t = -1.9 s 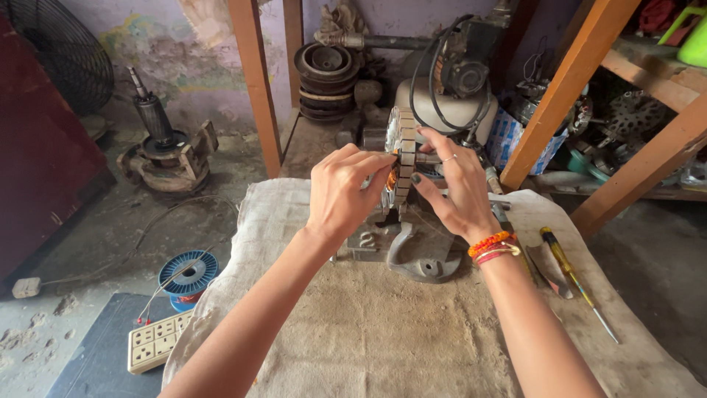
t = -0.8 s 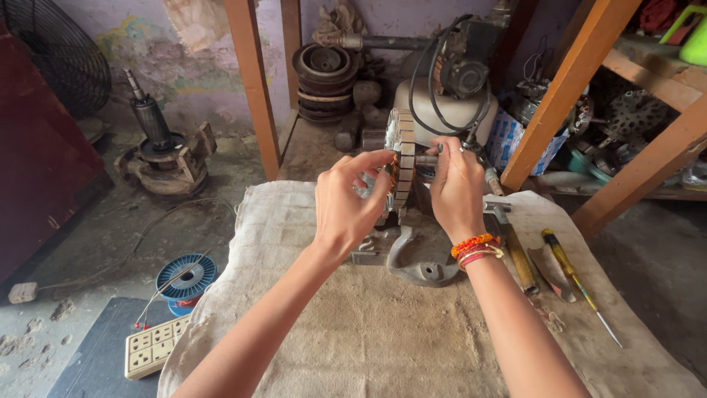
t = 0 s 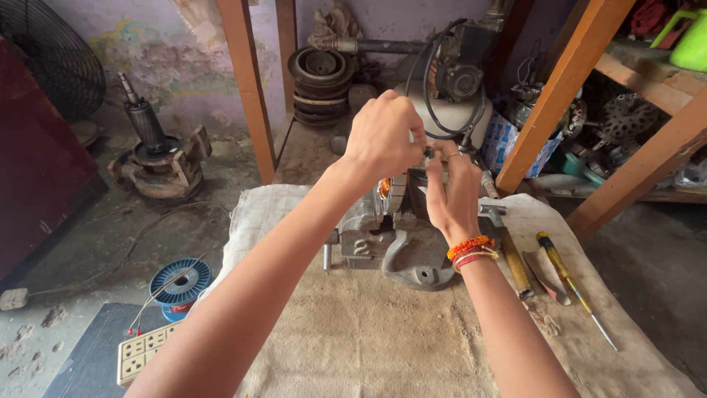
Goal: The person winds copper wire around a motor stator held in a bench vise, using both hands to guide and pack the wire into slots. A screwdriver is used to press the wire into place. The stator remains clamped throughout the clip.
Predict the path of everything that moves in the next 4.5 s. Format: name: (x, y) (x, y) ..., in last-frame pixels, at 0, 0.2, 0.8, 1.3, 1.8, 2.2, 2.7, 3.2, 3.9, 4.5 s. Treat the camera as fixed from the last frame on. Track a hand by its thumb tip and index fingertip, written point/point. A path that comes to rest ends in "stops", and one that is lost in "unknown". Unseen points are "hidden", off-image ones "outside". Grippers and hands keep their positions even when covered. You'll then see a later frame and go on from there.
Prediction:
thin copper winding wire: (426, 153) (424, 153) (399, 144) (389, 152) (382, 165) (389, 168) (396, 170) (419, 172) (441, 155) (412, 146)
left hand: (411, 149)/(415, 143) (420, 146)/(420, 137) (389, 140)/(389, 133) (382, 146)/(379, 142) (371, 161)/(374, 163) (378, 173)/(381, 167) (378, 175)/(384, 167) (370, 189)/(383, 164) (416, 152)/(420, 155) (396, 135)/(407, 127)
right hand: (431, 151)/(429, 144) (415, 159)/(425, 142) (413, 156)/(423, 151) (415, 156)/(425, 153) (416, 182)/(420, 145) (419, 167)/(416, 141) (418, 176)/(412, 159) (444, 175)/(437, 170) (459, 150)/(453, 146) (419, 164)/(416, 158)

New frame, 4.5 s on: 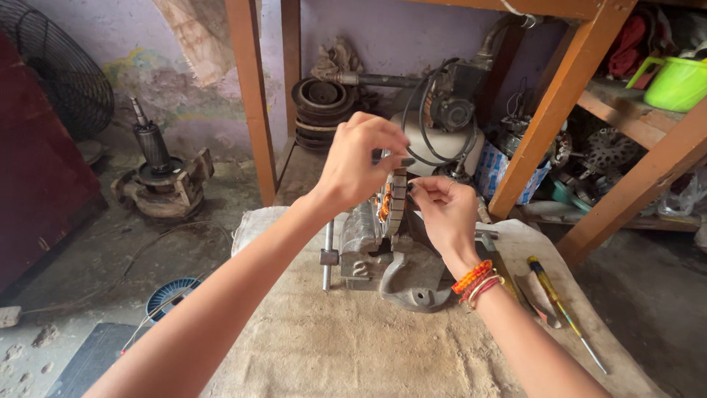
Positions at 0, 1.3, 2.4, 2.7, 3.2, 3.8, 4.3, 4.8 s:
thin copper winding wire: (409, 172) (377, 174) (413, 194) (427, 197) (464, 176) (416, 180) (398, 178) (387, 191)
left hand: (394, 162)/(404, 154) (350, 185)/(354, 177) (369, 202)/(369, 195) (371, 197)/(373, 186) (419, 182)/(422, 184) (412, 174)/(420, 165) (381, 174)/(385, 165) (360, 199)/(367, 189)
right hand: (415, 189)/(412, 183) (431, 175)/(419, 172) (455, 196)/(444, 195) (483, 199)/(475, 197) (511, 166)/(502, 161) (414, 193)/(415, 186) (413, 192)/(413, 182) (414, 192)/(401, 180)

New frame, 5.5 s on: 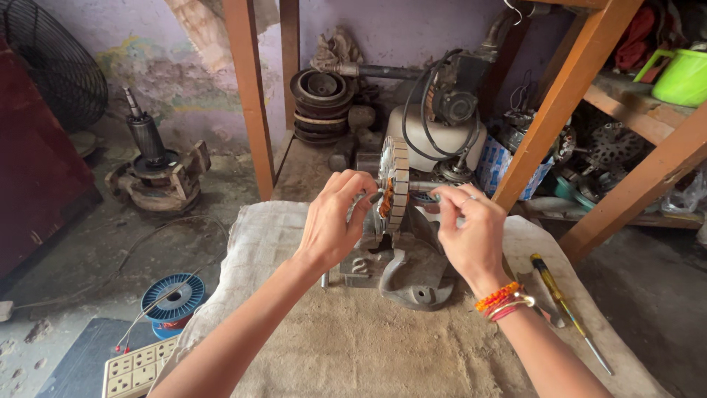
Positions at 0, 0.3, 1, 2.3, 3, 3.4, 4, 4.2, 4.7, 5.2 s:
thin copper winding wire: (407, 192) (426, 198) (419, 194) (407, 188) (427, 206) (421, 218) (415, 193) (412, 188) (413, 179) (414, 174)
left hand: (368, 201)/(369, 190) (379, 196)/(378, 180) (380, 188)/(376, 180) (387, 183)/(375, 185) (389, 186)/(378, 183) stops
right hand: (445, 196)/(436, 189) (465, 208)/(457, 199) (444, 206)/(467, 184) (414, 202)/(405, 199) (475, 211)/(466, 216) (546, 228)/(469, 244) (421, 202)/(417, 195) (429, 193)/(419, 192) (420, 181)/(415, 184) (431, 169)/(417, 176)

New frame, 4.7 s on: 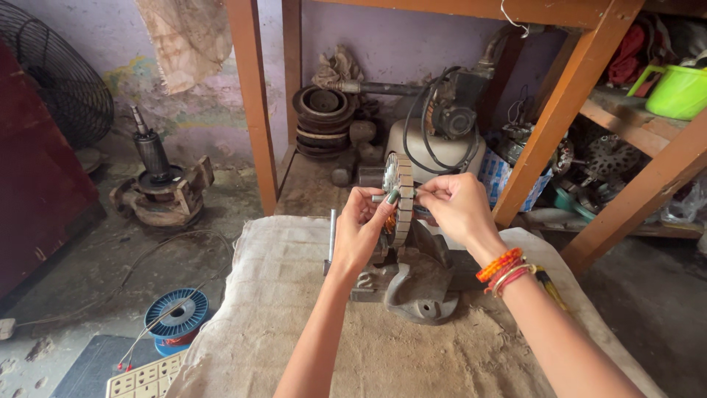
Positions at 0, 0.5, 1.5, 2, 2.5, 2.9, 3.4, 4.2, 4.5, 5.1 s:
thin copper winding wire: (414, 192) (416, 188) (411, 193) (395, 199) (389, 203) (392, 207) (395, 211) (416, 206) (419, 189) (419, 185)
right hand: (421, 194)/(417, 197) (432, 183)/(419, 189) (418, 195)/(419, 185) (401, 188)/(406, 198) (392, 220)/(394, 214) (401, 219)/(397, 205) (414, 228)/(404, 209) (439, 210)/(425, 200) (439, 199)/(429, 190) (434, 181)/(422, 188)

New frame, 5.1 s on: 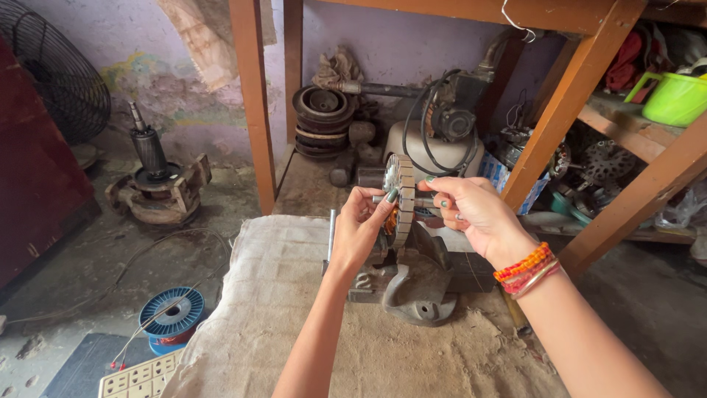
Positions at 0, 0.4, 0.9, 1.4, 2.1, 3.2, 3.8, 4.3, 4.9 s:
thin copper winding wire: (418, 187) (422, 194) (428, 196) (420, 173) (415, 179) (392, 209) (410, 214) (422, 211) (420, 198)
right hand: (433, 182)/(421, 190) (433, 192)/(425, 195) (438, 200)/(434, 198) (429, 173)/(426, 174) (424, 177)/(419, 178) (397, 223)/(394, 209) (419, 221)/(414, 213) (437, 214)/(431, 206) (427, 195)/(423, 198)

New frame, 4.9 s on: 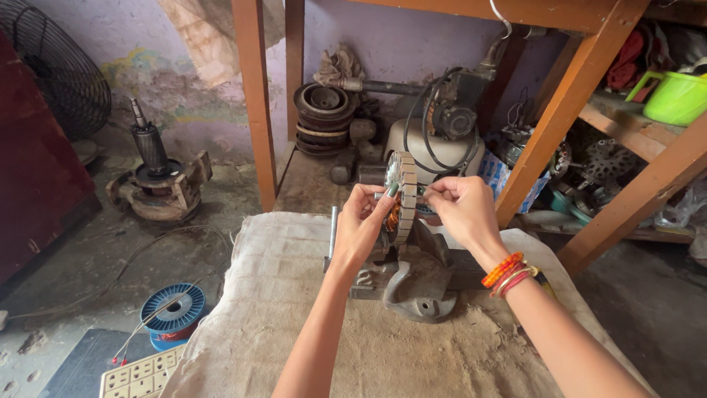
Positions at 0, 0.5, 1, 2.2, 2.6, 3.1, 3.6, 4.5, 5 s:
thin copper winding wire: (421, 196) (420, 182) (417, 181) (389, 212) (419, 211) (420, 198) (420, 182) (403, 187) (384, 193)
left hand: (393, 194)/(387, 193) (390, 193)/(385, 195) (391, 193)/(387, 194) (396, 197)/(388, 194) (397, 198)/(388, 194) (387, 193)/(385, 195) (378, 189)/(383, 202) stops
right hand: (428, 193)/(424, 196) (432, 180)/(423, 187) (427, 185)/(421, 176) (403, 225)/(391, 214) (432, 215)/(427, 205) (428, 197)/(425, 191) (427, 182)/(423, 182) (411, 185)/(415, 189) (395, 200)/(399, 201)

